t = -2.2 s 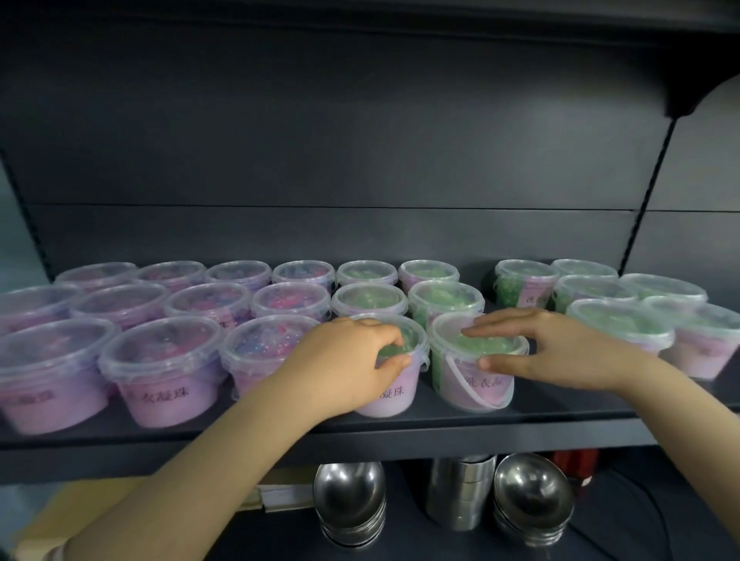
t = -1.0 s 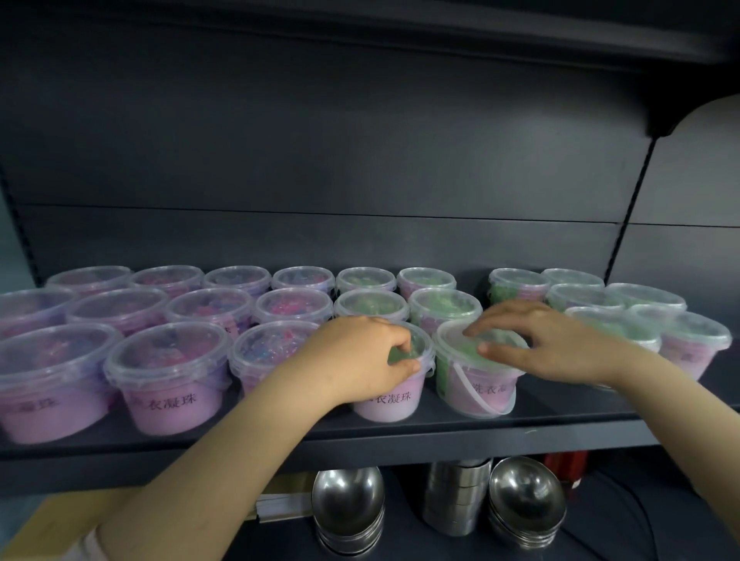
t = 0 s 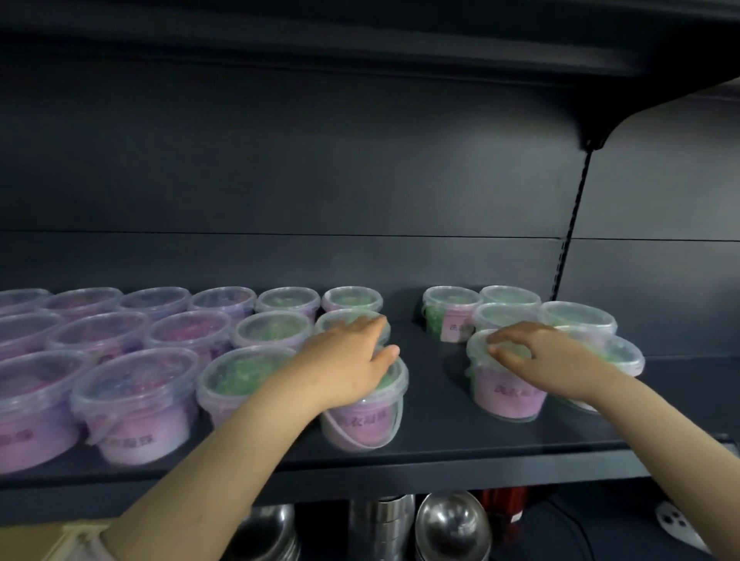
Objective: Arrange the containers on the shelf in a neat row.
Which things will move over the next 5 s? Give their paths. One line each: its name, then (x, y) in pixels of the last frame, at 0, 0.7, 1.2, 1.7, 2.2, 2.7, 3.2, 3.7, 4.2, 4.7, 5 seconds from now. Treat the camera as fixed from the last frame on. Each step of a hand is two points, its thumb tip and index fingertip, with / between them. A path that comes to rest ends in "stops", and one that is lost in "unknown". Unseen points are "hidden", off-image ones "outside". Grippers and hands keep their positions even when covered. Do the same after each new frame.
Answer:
pink-labeled tub of green laundry pods: (508, 377) (499, 385) (455, 397) stops
pink-labeled tub of green laundry pods: (506, 317) (506, 317) (506, 317) (506, 317) (509, 338) (437, 327) (417, 331) (420, 332) (430, 329) stops
pink-labeled tub of green laundry pods: (451, 313) (451, 313) (451, 313) (451, 313) (451, 313) (451, 313) (451, 313) (451, 313) (455, 310) (416, 301) (404, 300)
left hand: (396, 346)/(387, 318) (394, 356)/(385, 331) (390, 354)/(380, 330) (391, 355)/(379, 331) (393, 325)/(380, 301) (391, 340)/(376, 320) (391, 337)/(375, 320) (391, 337)/(376, 318) (394, 304)/(382, 283) (387, 321)/(374, 308) (386, 320)/(375, 307)
right hand: (491, 346)/(483, 339) (480, 365)/(470, 353) (436, 382)/(426, 361) (446, 385)/(428, 363) (491, 303)/(491, 305) (439, 327)/(423, 322) (414, 330)/(402, 315) (434, 348)/(422, 331) (437, 287)/(431, 286) (420, 298)/(420, 306) (406, 298)/(403, 300)

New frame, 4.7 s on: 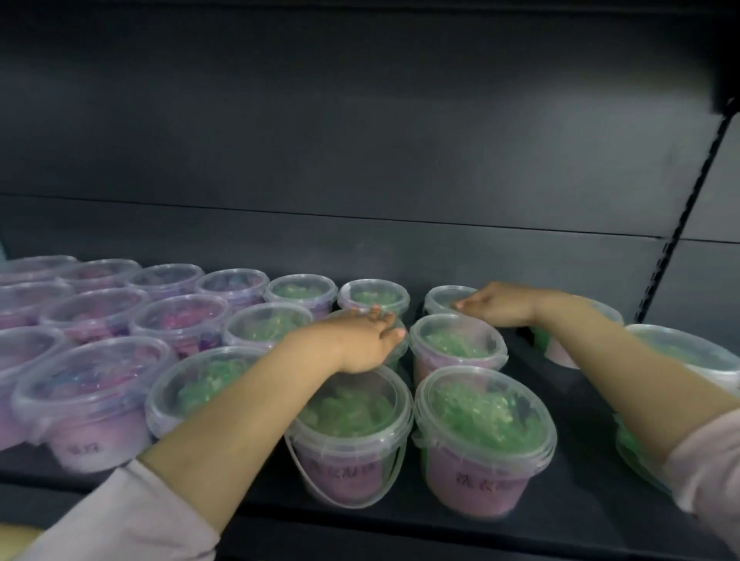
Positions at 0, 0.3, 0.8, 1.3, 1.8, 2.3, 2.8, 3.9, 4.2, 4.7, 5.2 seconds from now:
pink-labeled tub of green laundry pods: (483, 440) (483, 440) (483, 440) (483, 440) (468, 443) (465, 447) (467, 454) (478, 458) (481, 459) (470, 450) (470, 450)
pink-labeled tub of green laundry pods: (451, 303) (436, 300) (434, 302) (446, 301) stops
pale pink-labeled tub of green laundry pods: (639, 449) (639, 449) (639, 449) (639, 449) (639, 449) (639, 449) (639, 449) (637, 471) (624, 467) (618, 464) (612, 458)
pink-labeled tub of green laundry pods: (689, 355) (689, 355) (689, 355) (689, 355) (689, 355) (689, 355) (689, 355) (689, 355) (689, 355) (689, 355) (680, 381)
left hand: (401, 330)/(391, 310) (400, 328)/(392, 308) (406, 326)/(390, 305) (379, 424)/(395, 377) (367, 428)/(388, 380) (384, 398)/(397, 370) (429, 385)/(439, 347) (533, 416)/(517, 375) (533, 413)/(518, 372) (537, 401)/(515, 365) (517, 380)/(494, 336)
right hand: (451, 303)/(452, 311) (434, 301)/(432, 301) (434, 301)/(431, 298) (485, 484)/(455, 417) (472, 469)/(441, 422) (452, 444)/(434, 394) (552, 412)/(544, 351) (648, 473)/(621, 435) (642, 476)/(619, 440) (648, 442)/(622, 410) (688, 367)/(655, 358)

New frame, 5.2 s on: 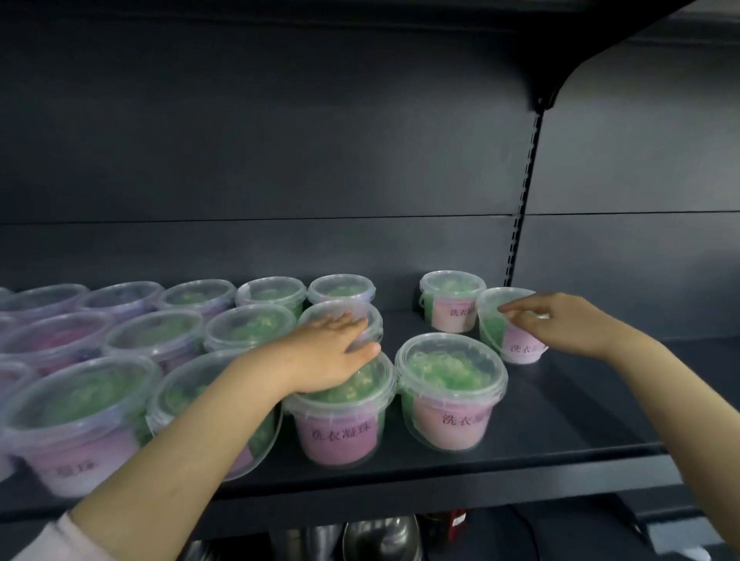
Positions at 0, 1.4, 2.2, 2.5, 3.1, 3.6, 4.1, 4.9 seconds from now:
pink-labeled tub of green laundry pods: (512, 327) (423, 322) (422, 323) (416, 322) (423, 320) stops
pink-labeled tub of green laundry pods: (451, 301) (451, 301) (451, 301) (451, 301) (451, 296) (399, 288) (405, 287) (409, 293)
left hand: (378, 346)/(368, 313) (380, 343)/(365, 314) (380, 345)/(363, 316) (380, 347)/(363, 315) (378, 312)/(371, 292) (376, 314)/(371, 296) (380, 302)/(372, 288) (378, 352)/(390, 329)
right hand: (510, 315)/(493, 312) (434, 348)/(419, 324) (446, 326)/(427, 328) (436, 315)/(433, 336) (455, 263)/(442, 280) (410, 277)/(401, 291) (415, 272)/(407, 279) (443, 349)/(416, 331)

